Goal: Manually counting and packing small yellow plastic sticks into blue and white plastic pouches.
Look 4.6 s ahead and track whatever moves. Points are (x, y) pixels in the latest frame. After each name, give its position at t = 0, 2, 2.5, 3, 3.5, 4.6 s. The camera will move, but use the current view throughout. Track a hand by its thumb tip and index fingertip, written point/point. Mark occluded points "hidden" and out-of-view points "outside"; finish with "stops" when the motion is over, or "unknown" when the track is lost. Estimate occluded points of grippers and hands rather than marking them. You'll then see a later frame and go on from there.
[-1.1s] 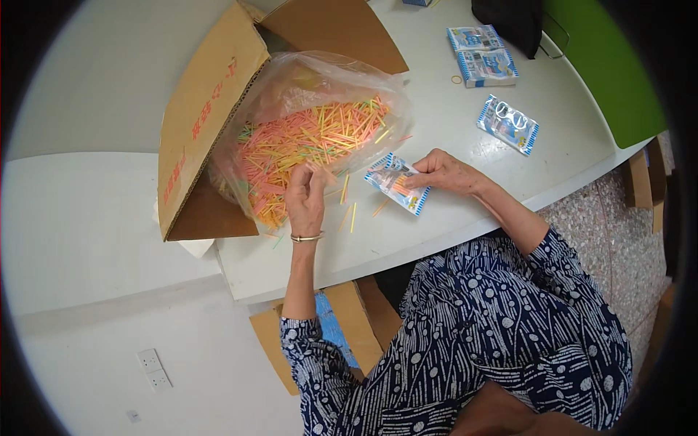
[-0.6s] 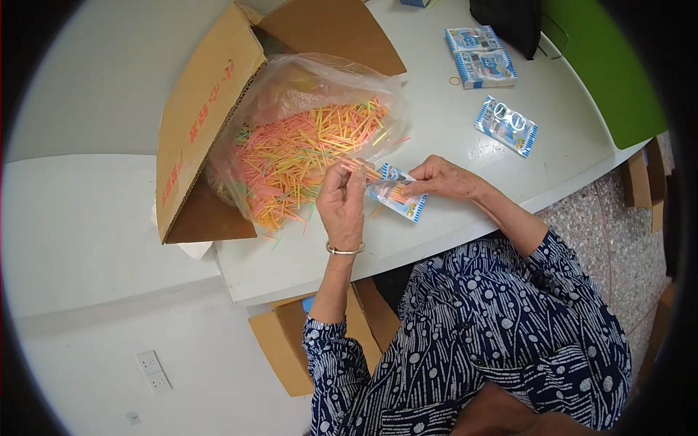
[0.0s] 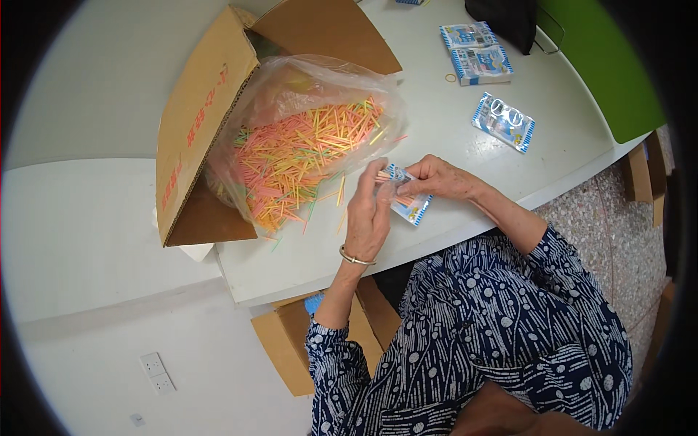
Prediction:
blue and white plastic pouch: (405, 195) (451, 174) stops
blue and white plastic pouch: (503, 122) (497, 119) (494, 114) (422, 170) (407, 176) (409, 135)
bunch of colored plastic sticks: (385, 178) (453, 174) stops
left hand: (387, 185)/(380, 161) (344, 198)/(335, 190) (357, 172)/(349, 162) (413, 165)/(404, 154) (381, 164)/(381, 158) (363, 98)/(363, 97)
right hand: (401, 192)/(393, 193) (507, 117)/(511, 103) (505, 106)/(509, 102) (435, 165)/(429, 145) (415, 169)/(420, 172) (427, 124)/(432, 119)

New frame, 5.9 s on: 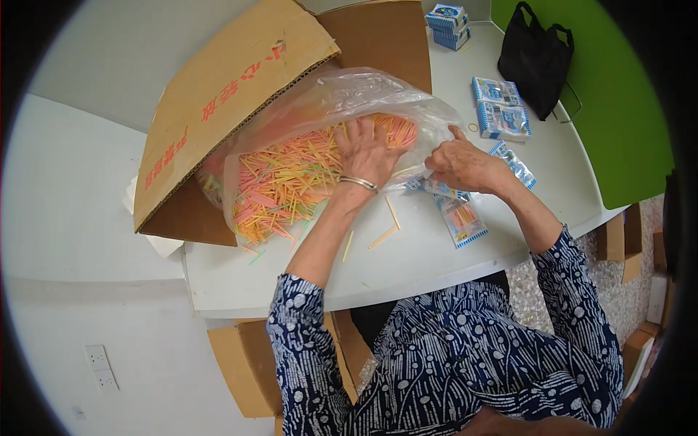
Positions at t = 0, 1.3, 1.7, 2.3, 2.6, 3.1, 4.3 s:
blue and white plastic pouch: (441, 187) (425, 180) (423, 155) (415, 158) (410, 157) (390, 147) (389, 154)
bunch of colored plastic sticks: hidden hidden (377, 125) (355, 162) (353, 166) (350, 171) (345, 178)
left hand: (398, 153)/(382, 129) (394, 137)/(387, 111) (381, 137)/(373, 125) (344, 147)/(355, 146) (341, 152)/(350, 151) (378, 163)/(373, 158) (349, 165)/(361, 160)
right hand: (440, 177)/(444, 172) (434, 173)/(440, 168) (439, 153)/(438, 151) (429, 162)/(426, 171) (422, 160)/(414, 165) (396, 153)/(382, 154) (406, 154)/(395, 147)

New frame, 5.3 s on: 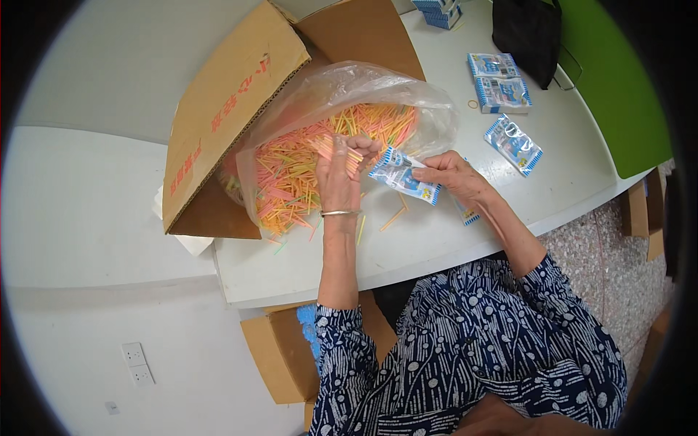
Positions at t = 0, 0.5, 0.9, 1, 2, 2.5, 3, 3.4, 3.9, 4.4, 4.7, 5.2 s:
blue and white plastic pouch: (405, 177) (417, 184) (426, 191) (423, 195) (488, 187) (480, 194) stops
blue and white plastic pouch: (513, 145) (513, 145) (513, 145) (513, 145) (513, 145) (513, 145) (511, 137) (518, 138) (478, 157) (404, 146) (395, 143) (406, 166)
bunch of colored plastic sticks: (338, 153) (362, 158) (378, 167) (380, 175) (471, 198) (470, 196) (470, 196) (470, 196) (470, 196) (470, 196) (470, 196) hidden
bunch of colored plastic sticks: hidden hidden hidden hidden hidden hidden hidden hidden (348, 126) (369, 141) (361, 137) (334, 146)
left hand: (339, 138)/(353, 140) (364, 142)/(390, 143) (385, 159)/(399, 156) (390, 166)/(396, 154) (453, 185)/(446, 161) (407, 131)/(390, 111) (410, 121)/(386, 109) (395, 117)/(381, 105) (350, 118)/(352, 115) (384, 137)/(376, 132) (374, 135)/(373, 134) (321, 130)/(331, 127)
right hand: (416, 174)/(409, 177) (422, 186)/(411, 187) (424, 191)/(414, 192) (422, 191)/(412, 192) (482, 181)/(488, 168) (506, 145)/(517, 130) (511, 139)/(518, 130) (517, 136)/(526, 131) (480, 149)/(481, 156) (413, 136)/(399, 133) (403, 135)/(393, 132) (410, 155)/(407, 159)

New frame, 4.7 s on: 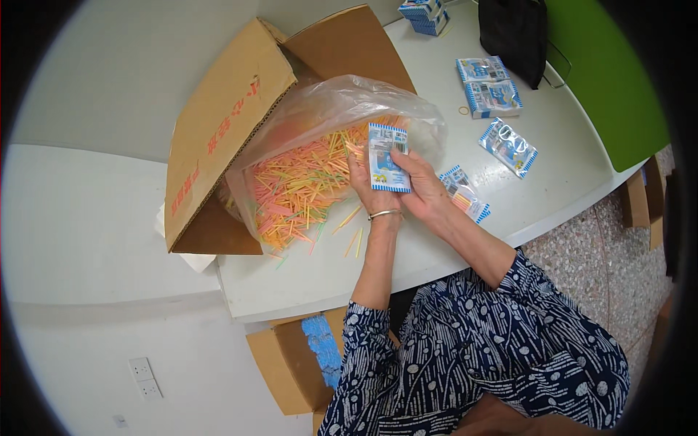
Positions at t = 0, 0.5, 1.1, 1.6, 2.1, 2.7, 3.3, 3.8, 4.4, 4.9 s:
blue and white plastic pouch: (388, 157) (401, 178) (415, 195) (418, 196) (419, 192) (454, 203) (460, 211) stops
blue and white plastic pouch: (508, 148) (508, 148) (508, 148) (508, 148) (508, 148) (508, 148) (508, 148) (508, 148) (507, 145) (520, 137)
bunch of colored plastic sticks: (357, 150) (330, 161) (361, 173) (365, 178) (388, 170) (445, 212) (453, 209) stops
left hand: (368, 149)/(368, 148) (316, 147)/(326, 144) (353, 159)/(359, 155) (365, 171)/(371, 166) (386, 176)/(387, 159) (441, 193)/(437, 171) (433, 182)/(428, 164) (401, 128)/(366, 111) (398, 128)/(376, 113) (361, 135)/(357, 132)
right hand: (396, 148)/(387, 145) (404, 167)/(401, 171) (413, 189)/(408, 192) (415, 188)/(409, 192) (419, 184)/(411, 186) (452, 207)/(450, 209) (492, 169)/(493, 153) (513, 147)/(520, 132) (515, 136)/(516, 132) (522, 127)/(521, 122)

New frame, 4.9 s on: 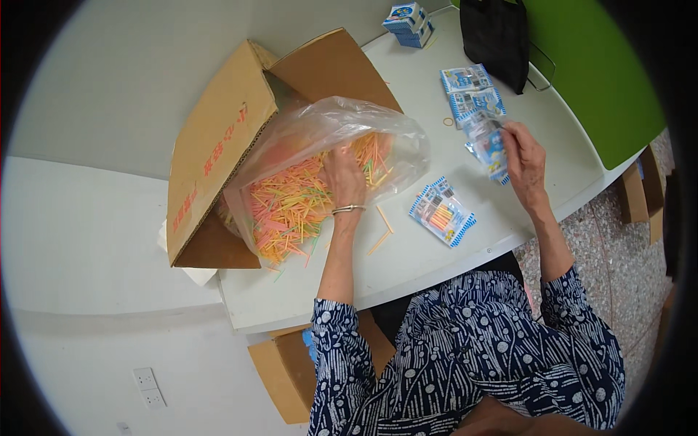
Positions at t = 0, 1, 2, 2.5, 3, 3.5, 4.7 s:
blue and white plastic pouch: (491, 147) (389, 198) (394, 218) (392, 214) (394, 211) (387, 198) (381, 176)
bunch of colored plastic sticks: hidden (352, 193) (344, 191) (346, 191) (349, 193) (346, 181) (389, 183)
left hand: (348, 151)/(345, 148) (329, 178)/(336, 174) (332, 178)/(343, 175) (347, 181)/(359, 175) (359, 190)/(371, 179) (367, 184)/(366, 171) (371, 173)/(362, 148)
right hand: (504, 134)/(503, 129) (393, 184)/(407, 188) (397, 202)/(400, 212) (395, 199)/(394, 207) (394, 195)/(389, 202) (387, 183)/(378, 189) (390, 189)/(384, 183)

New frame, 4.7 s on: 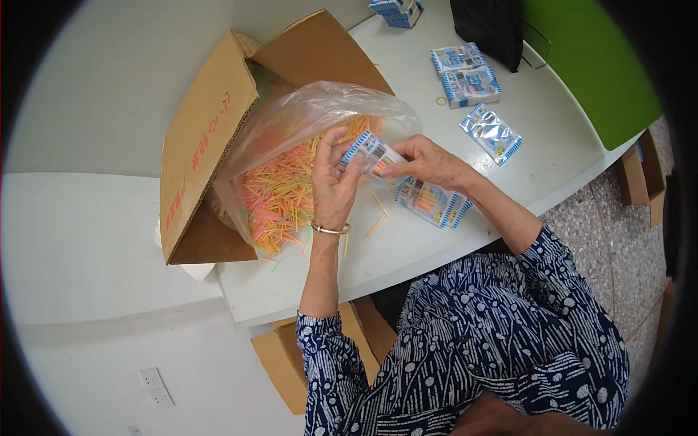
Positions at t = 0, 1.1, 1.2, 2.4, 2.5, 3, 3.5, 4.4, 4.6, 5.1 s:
blue and white plastic pouch: (373, 159) (424, 203) stops
blue and white plastic pouch: (491, 134) (491, 134) (491, 134) (504, 107) (507, 101) (402, 163) (364, 159) (376, 168) (382, 181) (386, 184)
bunch of colored plastic sticks: (382, 166) (425, 202) stops
bunch of colored plastic sticks: hidden hidden hidden hidden hidden (349, 191) (367, 209) (317, 169) (317, 160) (311, 157)
left hand: (362, 156)/(352, 132) (375, 143)/(356, 127) (371, 137)/(350, 122) (345, 136)/(332, 117) (339, 140)/(328, 122) (351, 175)/(360, 181) (369, 184)/(382, 177) (311, 153)/(324, 149) (304, 145)/(319, 139) (305, 144)/(316, 139)
right hand: (383, 172)/(376, 166) (487, 135)/(497, 120) (486, 135)/(496, 120) (500, 112)/(515, 116) (500, 106)/(513, 111) (404, 162)/(400, 160) (363, 152)/(357, 154) (376, 166)/(378, 170) (381, 177)/(382, 182) (384, 183)/(381, 188)

